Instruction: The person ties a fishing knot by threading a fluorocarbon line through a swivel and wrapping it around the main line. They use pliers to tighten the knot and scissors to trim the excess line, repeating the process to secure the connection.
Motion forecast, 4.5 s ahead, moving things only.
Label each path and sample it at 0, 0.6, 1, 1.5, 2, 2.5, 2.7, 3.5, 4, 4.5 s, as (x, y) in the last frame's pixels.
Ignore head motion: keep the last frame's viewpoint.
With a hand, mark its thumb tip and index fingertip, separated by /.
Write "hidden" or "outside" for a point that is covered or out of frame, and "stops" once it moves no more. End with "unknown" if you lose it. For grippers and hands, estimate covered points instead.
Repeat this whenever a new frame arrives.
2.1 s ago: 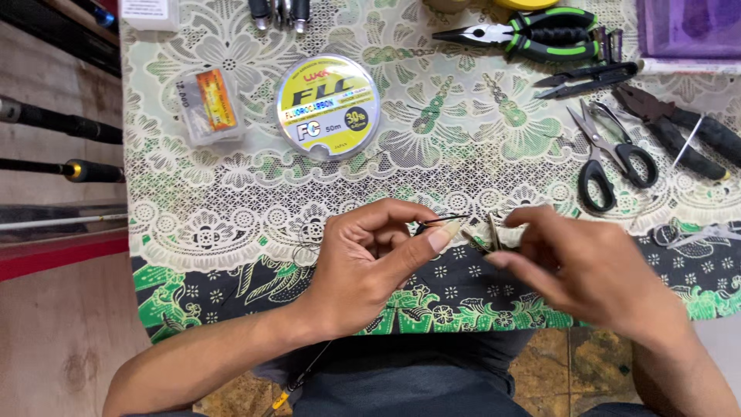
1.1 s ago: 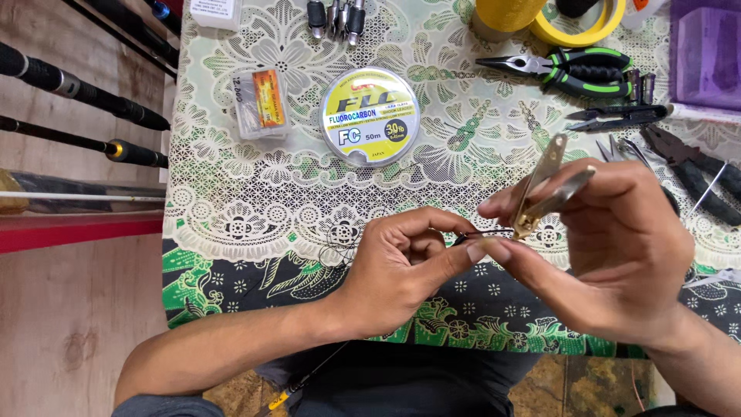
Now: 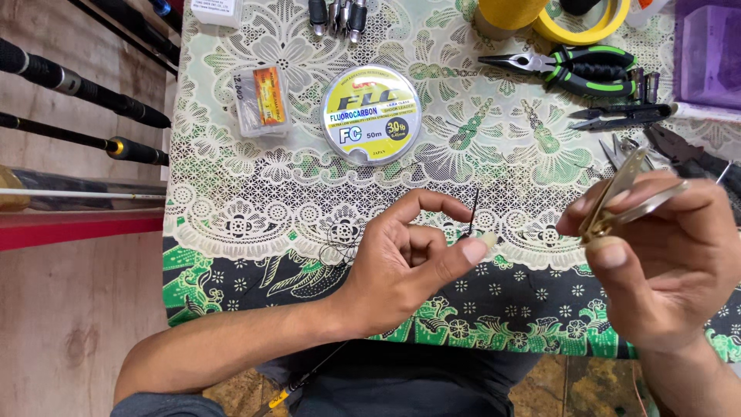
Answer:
metal nail clipper: (619, 200) (570, 229) (574, 237) (522, 258) (520, 264) (519, 265) (519, 265) (530, 265) (550, 246) (542, 250)
thin black fishing rod section: (464, 236) (449, 250) (450, 250) (460, 248) (463, 249) (462, 249) (462, 249) (462, 250) (462, 254) (467, 286)
left hand: (479, 248)/(470, 223) (483, 261)/(478, 221) (488, 262)/(497, 245) (484, 264)/(492, 252) (483, 266)/(489, 252) (484, 268)/(485, 258) (484, 268)/(490, 256) (486, 271)/(492, 256) (489, 272)/(502, 257) (502, 306)/(504, 303)
right hand: (606, 242)/(636, 214) (589, 246)/(634, 197) (596, 254)/(584, 244) (521, 295)/(575, 253) (518, 298)/(577, 262) (516, 299)/(574, 267) (514, 300)/(567, 267) (526, 297)/(583, 258) (525, 253)/(544, 242) (531, 345)/(490, 263)

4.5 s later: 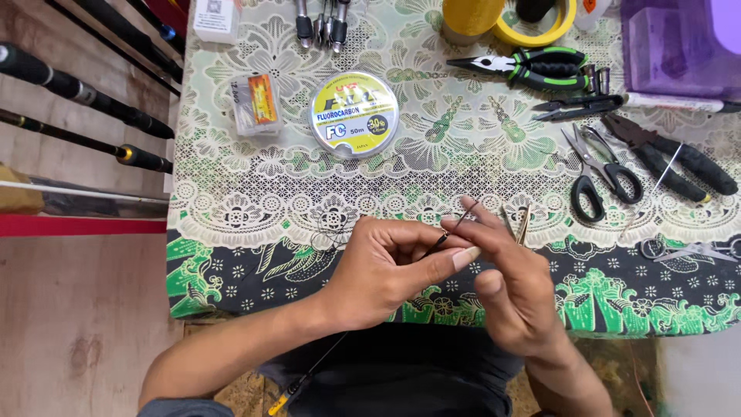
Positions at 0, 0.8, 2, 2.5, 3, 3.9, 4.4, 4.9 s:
thin black fishing rod section: (437, 244) (417, 311) (425, 313) (442, 323) (430, 371) (417, 366) (401, 382) (411, 383)
left hand: (466, 258)/(469, 258) (392, 263)/(444, 228) outside/(317, 370) outside/(329, 403) (389, 409)/(397, 389) (425, 380)/(419, 347) (422, 378)/(404, 352) (433, 367)/(430, 354)
right hand: (488, 283)/(457, 226) (498, 321)/(494, 314) (613, 175)/(604, 147) (721, 123)/(687, 135) (512, 341)/(500, 329) (494, 375)/(495, 367) (463, 381)/(471, 388) (470, 375)/(475, 380)

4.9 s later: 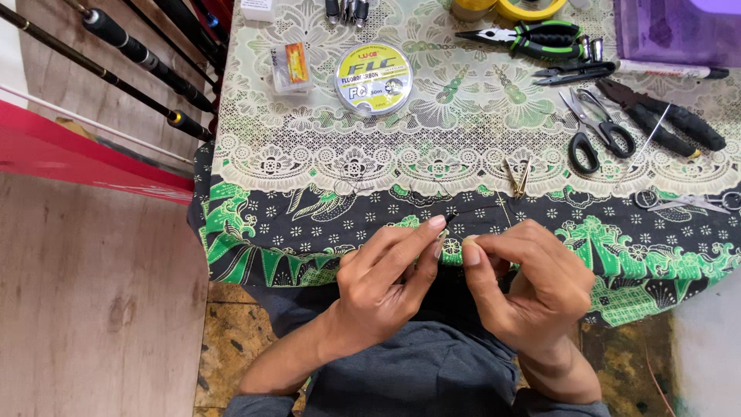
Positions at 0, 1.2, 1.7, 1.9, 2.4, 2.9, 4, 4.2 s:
thin black fishing rod section: (421, 250) (441, 225) (439, 235) (435, 232) (427, 222) (361, 208) (321, 206) (319, 207)
long silver needle: (655, 127) (655, 127) (655, 127) (655, 127) (655, 127) (655, 127) (383, 109) (378, 107)
short piece of clear fishing line: (504, 211) (505, 206) (494, 205) (482, 202) (475, 198) (443, 181) hidden hidden
left hand: (439, 241)/(437, 221) (435, 242)/(439, 213) (429, 253)/(439, 225) (431, 246)/(436, 221) (430, 239)/(429, 210) (371, 222)/(362, 197) (329, 217)/(321, 197) (328, 217)/(320, 197)
right hand: (469, 240)/(474, 248) (470, 236)/(473, 240) (463, 231)/(466, 233) (449, 233)/(448, 235) (423, 241)/(429, 245) (667, 135)/(677, 154) (411, 112)/(411, 112) (405, 108)/(405, 109)

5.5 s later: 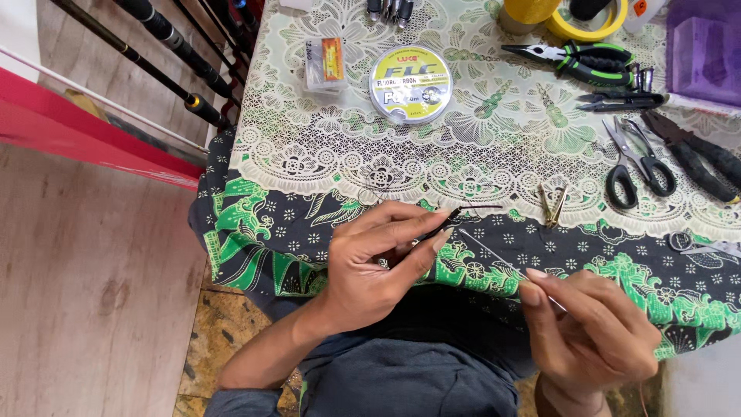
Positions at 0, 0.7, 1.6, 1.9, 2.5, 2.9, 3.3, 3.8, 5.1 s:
metal nail clipper: (552, 206) (552, 206) (552, 206) (552, 206) (552, 206) (551, 201) (560, 204) (633, 200) (494, 199)
thin black fishing rod section: (434, 229) (448, 227) (445, 224) (448, 221) (451, 222) (461, 219) (456, 219) (444, 231) (441, 223)
long silver needle: (509, 266) (524, 268) (727, 180) (716, 173) stops
left hand: (443, 241)/(442, 212) (454, 241)/(455, 212) (450, 239)/(449, 211) (453, 237)/(452, 207) (457, 235)/(457, 205) (465, 233)/(467, 205) (462, 232)/(466, 201) (461, 230)/(461, 203) (457, 229)/(458, 195)
right hand: (528, 277)/(541, 274) (537, 276)/(551, 273) (711, 188)/(707, 202) (700, 191)/(693, 202) (624, 197)/(636, 195) (544, 210)/(564, 208) (548, 215)/(563, 201) (628, 211)/(625, 214) (508, 233)/(484, 172)

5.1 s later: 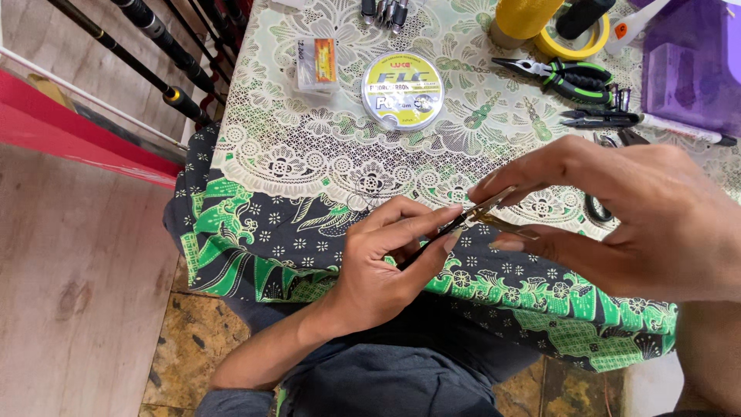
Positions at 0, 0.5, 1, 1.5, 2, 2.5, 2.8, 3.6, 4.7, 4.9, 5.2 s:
metal nail clipper: (496, 212) (492, 216) (490, 221) (494, 224) (495, 226) (567, 152) (563, 180) (557, 227) stops
thin black fishing rod section: (438, 233) (437, 233) (435, 234) (434, 235) (434, 237) (435, 235) (436, 228) (443, 244) (451, 233) (451, 232) (457, 239)
left hand: (453, 239)/(456, 205) (451, 237)/(456, 205) (449, 238)/(455, 207) (450, 237)/(455, 208) (450, 239)/(455, 211) (447, 239)/(442, 192) (441, 236)/(444, 202) (459, 263)/(443, 240) (452, 253)/(439, 245) (454, 253)/(439, 243) (453, 258)/(445, 252)
right hand: (506, 246)/(484, 184) (504, 254)/(485, 187) (509, 251)/(488, 195) (514, 255)/(488, 200) (509, 254)/(495, 215) (547, 180)/(576, 109) (540, 229)/(553, 227) (497, 263)/(483, 235) (521, 268)/(528, 287) (522, 273)/(538, 300) (524, 266)/(538, 294)

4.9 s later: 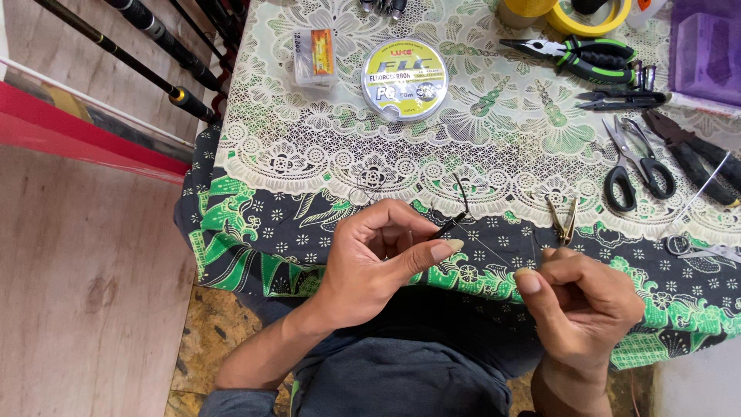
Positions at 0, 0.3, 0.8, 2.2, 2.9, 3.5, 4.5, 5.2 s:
thin black fishing rod section: (446, 228) (453, 235) (458, 237) (471, 250) (472, 251) (472, 252) (453, 234) (372, 208)
short piece of clear fishing line: (496, 255) (498, 255) (499, 255) (521, 248) (515, 247) (510, 243) hidden (465, 206)
left hand: (449, 250)/(434, 240) (448, 256)/(441, 250) (443, 251)/(448, 254) (453, 262)/(463, 267) (457, 266)/(463, 265) (463, 267)/(470, 261) (472, 251)/(473, 243) (391, 220)/(389, 216)
right hand: (525, 270)/(543, 298) (527, 263)/(543, 292) (521, 261)/(541, 291) (515, 260)/(532, 293) (509, 262)/(524, 292) (505, 258)/(518, 288) (546, 258)/(544, 210) (701, 184)/(709, 199)

